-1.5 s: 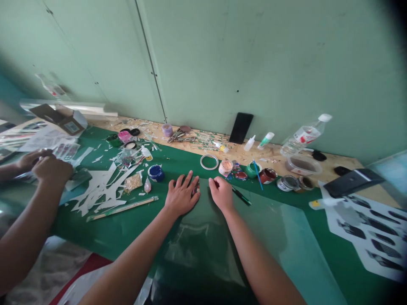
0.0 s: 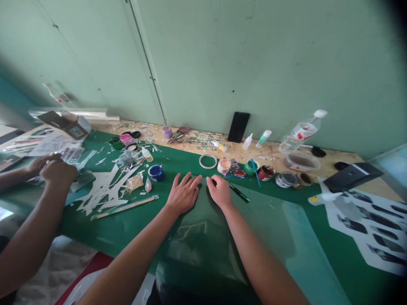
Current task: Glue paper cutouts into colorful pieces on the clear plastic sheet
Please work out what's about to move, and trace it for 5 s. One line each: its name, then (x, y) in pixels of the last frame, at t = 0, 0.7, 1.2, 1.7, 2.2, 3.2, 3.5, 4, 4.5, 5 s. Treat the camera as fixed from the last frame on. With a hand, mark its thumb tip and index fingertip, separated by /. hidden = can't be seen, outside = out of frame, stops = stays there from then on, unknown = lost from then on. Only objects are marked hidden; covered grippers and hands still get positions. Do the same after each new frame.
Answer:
left hand: (197, 190)/(202, 177) (196, 191)/(198, 177) (196, 192)/(202, 178) (185, 184)/(189, 182) (200, 191)/(200, 179) (195, 191)/(203, 184) (195, 190)/(201, 177) (196, 190)/(201, 179) stops

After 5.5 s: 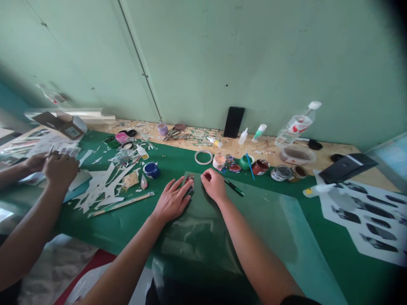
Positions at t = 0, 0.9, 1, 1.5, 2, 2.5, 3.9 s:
left hand: (189, 196)/(194, 181) (186, 200)/(191, 184) (186, 200)/(192, 184) (181, 196)/(187, 182) (180, 199)/(188, 185) (186, 199)/(188, 180) (186, 192)/(190, 181)
right hand: (203, 175)/(203, 177) (203, 176)/(202, 177) (203, 176)/(202, 177) (202, 177)/(202, 179) (202, 177)/(203, 177) (207, 171)/(208, 173) (273, 255)/(272, 250)

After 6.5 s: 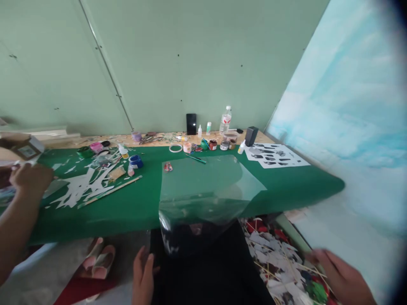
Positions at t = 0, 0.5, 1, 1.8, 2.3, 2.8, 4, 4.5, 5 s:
green craft knife: (196, 158) (196, 158) (196, 158) (197, 159) (228, 164) (312, 199) (213, 181) stops
left hand: (150, 251)/(145, 245) (147, 254)/(138, 241) (176, 250)/(178, 234) (174, 195)/(178, 192) (177, 198)/(181, 190) (180, 200)/(181, 190) (179, 203)/(181, 189) unknown
right hand: (303, 235)/(299, 240) (287, 172)/(240, 167) (258, 176)/(251, 181) (204, 162)/(200, 161) (241, 163)/(237, 162) (302, 196)/(312, 195) (229, 160)/(229, 162) unknown

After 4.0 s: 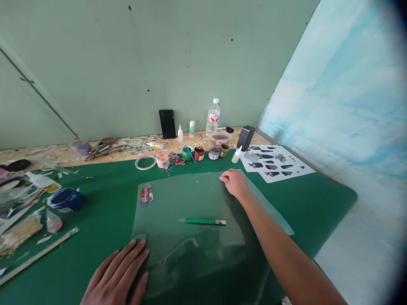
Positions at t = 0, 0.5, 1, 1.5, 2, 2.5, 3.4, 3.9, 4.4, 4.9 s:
green craft knife: (202, 221) (202, 221) (202, 221) (202, 221) (202, 221) (202, 221) (206, 210) (202, 205) (212, 213) (212, 213)
colorful paper cutout with white back: hidden hidden hidden hidden (171, 156) (168, 195) (167, 200) (167, 209) stops
small glue bottle with yellow label: (155, 145) (155, 145) (155, 145) (155, 145) (155, 145) (155, 145) (155, 145) (155, 145) (152, 145) (146, 137)

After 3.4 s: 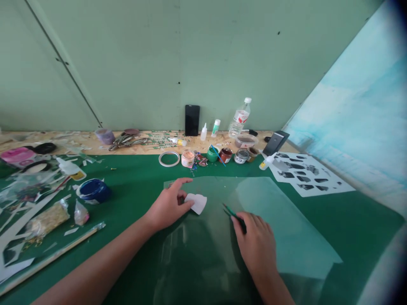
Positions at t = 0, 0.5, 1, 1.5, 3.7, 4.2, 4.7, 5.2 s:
green craft knife: (238, 219) (233, 213) (243, 223) (243, 223) (243, 223) (244, 224) (243, 201) (198, 170)
colorful paper cutout with white back: (196, 202) (196, 213) (195, 210) stops
small glue bottle with yellow label: (179, 141) (179, 141) (176, 141) (171, 131) hidden hidden hidden hidden
small glue bottle with yellow label: (71, 169) (71, 169) (71, 169) (71, 169) (71, 169) (75, 167) (177, 184) (169, 200)
left hand: (192, 201)/(192, 184) (191, 213)/(201, 199) (191, 202)/(193, 189) (171, 177)/(171, 171) unknown
right hand: (234, 218)/(236, 216) (236, 218)/(234, 214) (179, 142)/(178, 141) (168, 141)/(169, 136) unknown

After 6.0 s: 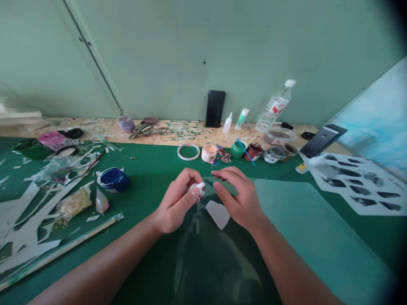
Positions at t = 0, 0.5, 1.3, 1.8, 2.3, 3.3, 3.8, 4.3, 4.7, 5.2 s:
colorful paper cutout with white back: (218, 214) (218, 214) (218, 214) (218, 214) (218, 214) (218, 214) (218, 214) (212, 199) (251, 180) (251, 180)
left hand: (198, 189)/(201, 188) (204, 199)/(203, 190) (206, 198)/(201, 191) (205, 195)/(201, 192) (207, 193)/(202, 193) (206, 197)/(205, 186) (204, 195)/(206, 186) (206, 200)/(208, 194) (207, 198)/(208, 193) (196, 188)/(204, 192)
right hand: (215, 185)/(211, 176) (208, 199)/(207, 192) (214, 192)/(214, 194) (228, 180)/(220, 190) (210, 194)/(209, 192) (213, 188)/(212, 192) (222, 182)/(219, 190) (215, 189)/(213, 196) (218, 186)/(219, 198) (229, 173)/(226, 190)

